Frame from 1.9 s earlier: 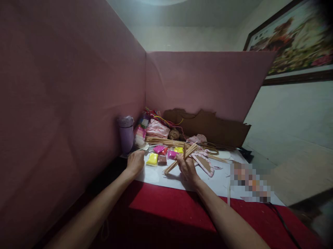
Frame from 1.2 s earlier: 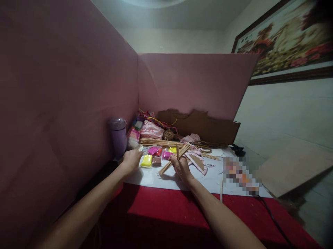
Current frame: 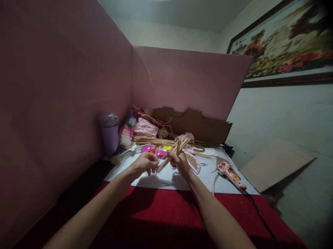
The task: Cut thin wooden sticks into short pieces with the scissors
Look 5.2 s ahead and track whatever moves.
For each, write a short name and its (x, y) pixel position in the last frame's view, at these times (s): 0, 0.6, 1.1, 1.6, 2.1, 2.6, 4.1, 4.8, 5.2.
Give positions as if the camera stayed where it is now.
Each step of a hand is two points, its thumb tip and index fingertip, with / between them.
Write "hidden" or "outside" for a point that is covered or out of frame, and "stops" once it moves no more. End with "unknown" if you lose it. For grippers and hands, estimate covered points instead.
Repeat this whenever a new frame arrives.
bundle of long wooden sticks: (173, 155) (170, 157) (163, 157) (165, 156) (166, 157) (168, 157) (136, 161) (128, 162) (128, 161)
bunch of short wooden sticks: (178, 148) hidden hidden hidden hidden hidden (169, 150) (168, 148) (171, 145)
yellow clay packet: (137, 163) (137, 163) (137, 163) (137, 163) (146, 163) (160, 151) (157, 155) stops
left hand: (163, 163)/(159, 164) (158, 169)/(159, 169) (155, 172)/(157, 174) (156, 168)/(162, 166) (147, 167)/(145, 162) (160, 154)/(159, 152) (131, 170)/(134, 171) (133, 163)/(128, 158) (138, 157)/(136, 161)
right hand: (168, 151)/(170, 157) (165, 154)/(170, 163) (157, 160)/(161, 167) (158, 160)/(160, 164) (160, 160)/(163, 166) (162, 158)/(163, 164) (162, 153)/(161, 156) (164, 152)/(161, 157) (172, 147)/(169, 153)

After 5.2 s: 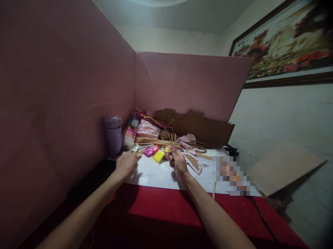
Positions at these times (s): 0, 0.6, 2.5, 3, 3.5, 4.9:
bunch of short wooden sticks: (172, 145) (167, 148) hidden hidden hidden (203, 172)
short wooden stick: hidden hidden (153, 148) (151, 152) (153, 151) (157, 154)
left hand: (141, 157)/(139, 161) (162, 151)/(160, 162) (156, 150)/(158, 155) (157, 151)/(160, 153) (156, 151)/(159, 154) (157, 164)/(156, 166)
right hand: (173, 148)/(170, 153) (165, 152)/(165, 156) unknown

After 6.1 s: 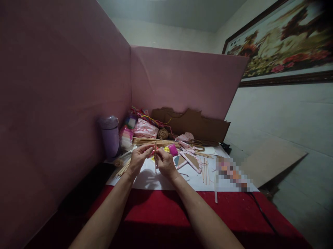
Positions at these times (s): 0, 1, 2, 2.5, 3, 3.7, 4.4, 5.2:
short wooden stick: (156, 156) (153, 156) (152, 165) (155, 168) (150, 161) (151, 164) stops
short wooden stick: hidden hidden hidden hidden (173, 138) (164, 148) (163, 146) (212, 145)
left hand: (154, 149)/(155, 145) (156, 145)/(153, 146) (153, 145)/(149, 147) (155, 148)/(151, 150) (148, 144)/(144, 146) (150, 146)/(147, 148) stops
right hand: (156, 154)/(154, 158) (155, 163)/(155, 166) (155, 162)/(157, 162) (159, 158)/(159, 162) (168, 151)/(168, 153) (163, 160)/(164, 159) (161, 161)/(163, 157) (217, 150)/(213, 150)

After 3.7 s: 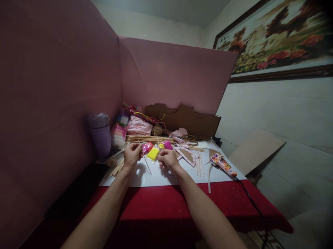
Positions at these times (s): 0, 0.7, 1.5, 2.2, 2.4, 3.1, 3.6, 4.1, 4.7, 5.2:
short wooden stick: (146, 162) (146, 163) (148, 163) (149, 163) (148, 154) (152, 164) (150, 158) stops
short wooden stick: (158, 145) (158, 143) (204, 140) hidden hidden hidden hidden hidden hidden hidden
left hand: (144, 144)/(141, 146) (144, 144)/(141, 146) (147, 143)/(143, 146) (146, 142)/(143, 145) (148, 144)/(146, 145) (154, 147)/(152, 153) (151, 146)/(147, 151) stops
right hand: (158, 157)/(159, 156) (156, 158)/(157, 154) (209, 144)/(206, 145) (175, 144)/(174, 148) (149, 163)/(149, 162) (151, 158)/(150, 166) (152, 157)/(149, 163) (150, 161)/(151, 166) (152, 163)/(151, 165) (151, 159)/(151, 165)

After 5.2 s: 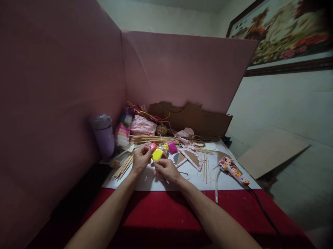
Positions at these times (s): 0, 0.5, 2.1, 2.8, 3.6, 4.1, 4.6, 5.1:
short wooden stick: (153, 160) (153, 159) (175, 143) (173, 143) (166, 141) (161, 148) (161, 150) (158, 154)
pair of long wooden sticks: hidden hidden (149, 133) (149, 149) (149, 147) (153, 141) (155, 140) (156, 141)
left hand: (156, 149)/(150, 154) (156, 150)/(152, 153) (159, 129)/(161, 131) (142, 165)/(145, 167) (151, 146)/(146, 150) (160, 152)/(156, 151) (162, 154)/(159, 153) (163, 156)/(158, 154)
right hand: (153, 163)/(153, 168) (153, 164)/(154, 168) (170, 148)/(168, 153) (168, 148)/(167, 153) (162, 152)/(162, 155) (159, 159)/(159, 162) (158, 164)/(159, 167) (157, 166)/(156, 168)

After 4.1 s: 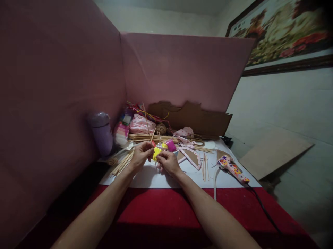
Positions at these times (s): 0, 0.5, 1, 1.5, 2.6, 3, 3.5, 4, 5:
short wooden stick: (159, 145) (158, 147) (156, 151) (156, 152) (158, 153) (156, 152) (155, 152) (155, 151) (154, 154)
pair of long wooden sticks: (150, 138) (153, 137) (153, 138) (155, 137) (160, 137) (157, 136) (155, 135) stops
left hand: (157, 149)/(154, 148) (159, 151)/(157, 150) (160, 153)/(156, 151) (161, 154)/(156, 152) (160, 155)/(159, 155) (159, 147)/(160, 148) (158, 148)/(157, 150) (158, 147)/(157, 149) (156, 144)/(156, 152)
right hand: (156, 156)/(157, 160) (155, 161)/(156, 164) (154, 163)/(154, 165) (154, 164)/(156, 167) (156, 168)/(157, 168) (156, 168)/(157, 169) (154, 168)/(153, 167) (155, 166)/(156, 169) (155, 166)/(157, 170)

